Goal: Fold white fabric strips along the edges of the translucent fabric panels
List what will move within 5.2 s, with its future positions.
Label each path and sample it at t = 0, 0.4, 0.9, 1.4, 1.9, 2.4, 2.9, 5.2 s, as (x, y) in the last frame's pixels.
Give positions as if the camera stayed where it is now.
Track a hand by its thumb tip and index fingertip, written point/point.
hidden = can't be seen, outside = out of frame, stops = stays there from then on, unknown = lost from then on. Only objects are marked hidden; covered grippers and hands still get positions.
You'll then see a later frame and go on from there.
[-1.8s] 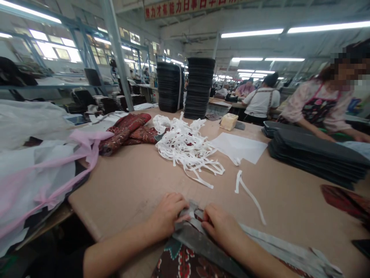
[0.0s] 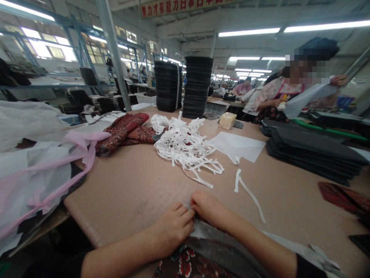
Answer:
white fabric strip: (247, 191) (247, 191) (247, 191) (247, 191) (247, 191) (247, 191) (247, 191) (253, 212)
patterned fabric panel with translucent backing: (223, 253) (218, 258) (201, 212) outside outside outside outside hidden
left hand: (192, 229)/(193, 226) (193, 224)/(193, 223) (193, 223)/(187, 218) (278, 270)/(276, 264) outside outside outside unknown
right hand: (195, 204)/(193, 207) (207, 221)/(202, 223) unknown

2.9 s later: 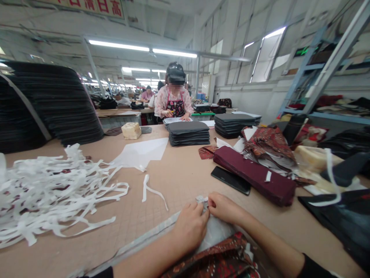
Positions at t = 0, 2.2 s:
white fabric strip: (154, 191) (154, 213)
right hand: (213, 208)/(211, 208) (160, 214)/(157, 220)

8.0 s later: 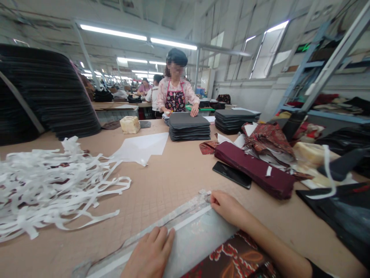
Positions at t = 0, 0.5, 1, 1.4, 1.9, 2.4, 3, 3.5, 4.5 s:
white fabric strip: (176, 226) (154, 241) (167, 233) (163, 225) (166, 222) (163, 231) (191, 218) (163, 236) hidden
patterned fabric panel with translucent backing: (185, 251) (170, 261) (182, 249) (193, 244) (193, 245) (199, 247) (190, 244) (178, 253) (178, 251)
left hand: (156, 249)/(173, 233) (135, 266)/(154, 250) unknown
right hand: (217, 203)/(213, 206) (213, 217)/(205, 220) (224, 211)/(221, 214) (216, 208)/(209, 201) (217, 206)/(214, 213) (214, 208)/(207, 209) (219, 209)/(213, 211) (218, 209)/(213, 213) (218, 211)/(209, 214)

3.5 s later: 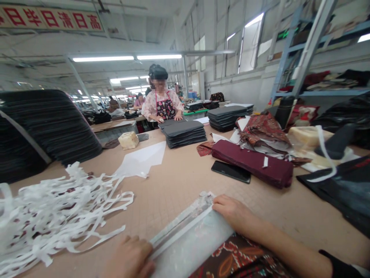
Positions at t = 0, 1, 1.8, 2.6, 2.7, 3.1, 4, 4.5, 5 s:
patterned fabric panel with translucent backing: (184, 259) (184, 256) outside outside outside outside outside (176, 261) (181, 260)
left hand: (157, 253)/(157, 256) (160, 255)/(172, 243) outside outside outside outside outside outside (153, 256)/(155, 263)
right hand: (219, 208)/(215, 213) (219, 210)/(211, 214) outside outside outside outside outside outside (220, 209)/(214, 214)

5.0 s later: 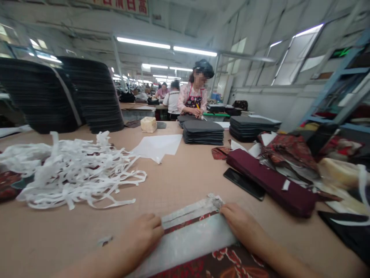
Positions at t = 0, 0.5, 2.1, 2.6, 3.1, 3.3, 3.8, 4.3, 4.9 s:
white fabric strip: hidden hidden hidden hidden (143, 159) (152, 167) (180, 183) (197, 193) (179, 192)
patterned fabric panel with translucent backing: (182, 247) (206, 246) hidden hidden hidden hidden hidden hidden hidden
left hand: (159, 234)/(159, 241) (217, 216)/(221, 212) outside/(169, 264) unknown
right hand: (228, 216)/(220, 218) (226, 209)/(219, 210) unknown

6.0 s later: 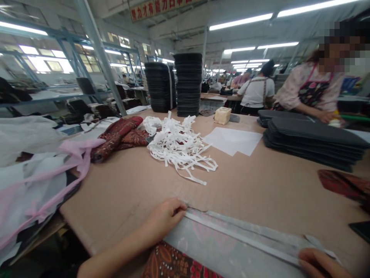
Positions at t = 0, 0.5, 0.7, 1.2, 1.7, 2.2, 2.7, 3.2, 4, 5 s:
white fabric strip: (237, 236) (234, 234) (235, 233) (238, 234) (253, 240) (253, 239) (228, 230) (240, 234) (248, 230) hidden
patterned fabric panel with translucent backing: (225, 256) (225, 256) (225, 256) (225, 256) (225, 256) (225, 256) (225, 256) (237, 255) (252, 264) (262, 277)
left hand: (183, 213)/(186, 214) (180, 212)/(183, 214) (179, 219)/(188, 217) (211, 231)/(224, 230) (232, 242)/(247, 244) (233, 241)/(250, 244) (199, 231)/(216, 234) unknown

